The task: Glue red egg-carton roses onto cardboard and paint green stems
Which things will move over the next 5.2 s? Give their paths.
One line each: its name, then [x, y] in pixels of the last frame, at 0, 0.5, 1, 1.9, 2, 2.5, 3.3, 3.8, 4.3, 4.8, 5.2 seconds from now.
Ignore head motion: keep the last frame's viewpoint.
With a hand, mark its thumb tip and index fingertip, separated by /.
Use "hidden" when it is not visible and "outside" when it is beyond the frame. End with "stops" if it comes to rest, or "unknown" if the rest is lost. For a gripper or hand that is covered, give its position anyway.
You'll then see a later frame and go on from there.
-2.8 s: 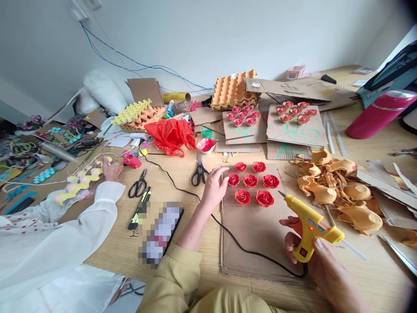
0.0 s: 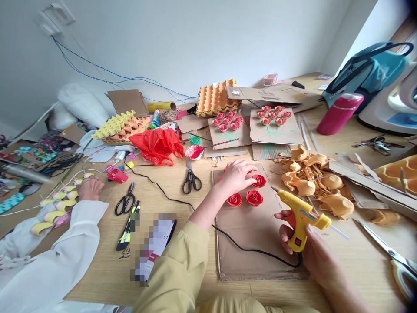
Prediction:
left hand: [255, 181]/[257, 174] [265, 189]/[265, 179] [250, 169]/[251, 163] [247, 173]/[250, 165] [247, 173]/[250, 165] [234, 175]/[238, 170] [261, 209]/[257, 192] [230, 181]/[234, 176] [222, 181]/[226, 179] [217, 186]/[218, 192] [214, 191]/[216, 194]

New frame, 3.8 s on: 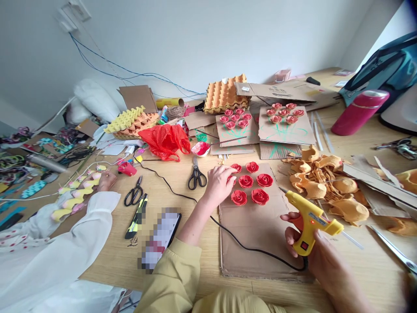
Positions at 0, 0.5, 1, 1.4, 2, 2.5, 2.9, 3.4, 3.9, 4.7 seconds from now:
left hand: [236, 179]/[240, 174] [228, 179]/[232, 176] [222, 182]/[223, 189] [219, 188]/[222, 190] [209, 190]/[213, 192] [215, 190]/[217, 190] [226, 187]/[226, 174] [228, 188]/[227, 176] [226, 189]/[225, 178] [242, 207]/[238, 191]
right hand: [316, 226]/[296, 215] [313, 225]/[294, 214] [312, 225]/[292, 214] [309, 226]/[289, 216] [306, 230]/[283, 223] [307, 219]/[282, 214] [317, 217]/[292, 211] stops

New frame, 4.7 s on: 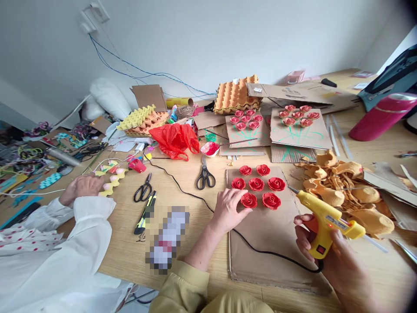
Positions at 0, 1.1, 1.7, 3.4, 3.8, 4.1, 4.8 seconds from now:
yellow hot glue gun: [326, 219] [328, 220] [321, 219] [317, 228] stops
red egg-carton rose: [256, 184] [256, 184] [256, 184] [261, 188] [263, 190] [265, 191] [266, 192]
left hand: [252, 210]/[249, 193] [226, 184]/[230, 180] [247, 178]/[248, 176] [263, 194]/[263, 179] [264, 195]/[267, 181] [266, 198]/[270, 183] [265, 197]/[270, 183]
right hand: [334, 225]/[306, 219] [334, 227]/[306, 219] [327, 227]/[303, 218] [329, 238]/[296, 232] [327, 239]/[293, 235] [326, 239]/[295, 235] [322, 240]/[294, 237]

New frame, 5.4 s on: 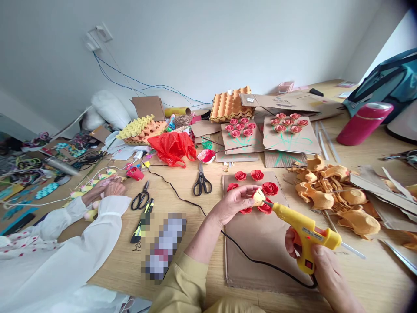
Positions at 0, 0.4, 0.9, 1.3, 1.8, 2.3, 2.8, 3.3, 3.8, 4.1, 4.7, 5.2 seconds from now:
yellow hot glue gun: [307, 232] [305, 233] [304, 233] [305, 233] [307, 233] [308, 234] [308, 235] [308, 235] [308, 236] [307, 236] [326, 236] [329, 236]
red egg-carton rose: [258, 197] [257, 196] [256, 196] [255, 195] [255, 195] [256, 197] [257, 199] [257, 200] [256, 198] [255, 198] [244, 184] [250, 187]
left hand: [257, 202]/[262, 189] [256, 201]/[261, 188] [256, 199]/[260, 187] [255, 197]/[258, 187] [252, 195]/[261, 189] [251, 195]/[262, 191] [255, 201]/[264, 192] [256, 202]/[264, 193] [252, 198]/[261, 192] [252, 198]/[262, 193] [251, 189]/[251, 179] [255, 195]/[254, 184]
right hand: [312, 242]/[288, 240] [310, 245]/[288, 245] [308, 245]/[286, 248] [310, 245]/[287, 244] [312, 244]/[286, 240] [313, 245]/[288, 241] [311, 247]/[286, 239] [312, 249]/[285, 240] [310, 250]/[287, 241] [310, 250]/[287, 241] [334, 245]/[302, 232] [337, 246]/[297, 235]

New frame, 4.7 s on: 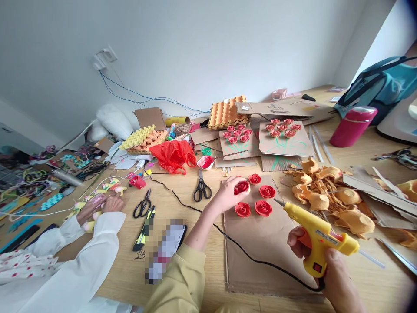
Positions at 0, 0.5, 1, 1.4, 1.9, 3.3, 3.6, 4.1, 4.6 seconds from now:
yellow hot glue gun: [320, 236] [323, 236] [321, 235] [320, 234] [317, 234] [315, 233] [316, 230] [311, 234] [310, 237]
red egg-carton rose: [242, 188] [249, 190] stops
left hand: [248, 193]/[248, 183] [253, 198]/[252, 188] [253, 200]/[253, 189] [252, 200]/[253, 190] [252, 201]/[253, 189] [261, 205]/[259, 211] [198, 195]/[198, 200] [259, 213]/[253, 216] [238, 247]/[240, 258]
right hand: [327, 244]/[298, 233] [331, 245]/[294, 237] [334, 243]/[299, 234] [330, 242]/[298, 233] [326, 244]/[295, 233] [326, 245]/[293, 233] [328, 240]/[294, 230] [320, 246]/[290, 236] [304, 252]/[286, 243]

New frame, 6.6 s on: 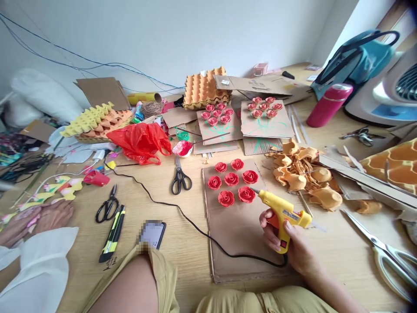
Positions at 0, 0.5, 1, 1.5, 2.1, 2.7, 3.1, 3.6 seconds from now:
yellow hot glue gun: [284, 214] [278, 215] [265, 200] [268, 201] [263, 205] [262, 214] stops
red egg-carton rose: [214, 183] [214, 183] [214, 183] [214, 183] [209, 183] [218, 193] stops
right hand: [283, 221]/[269, 218] [278, 223]/[264, 221] [266, 211]/[252, 206] [269, 207]/[252, 207] [266, 217]/[247, 212] [265, 224]/[249, 228] [266, 225]/[251, 231] [263, 228]/[252, 237]

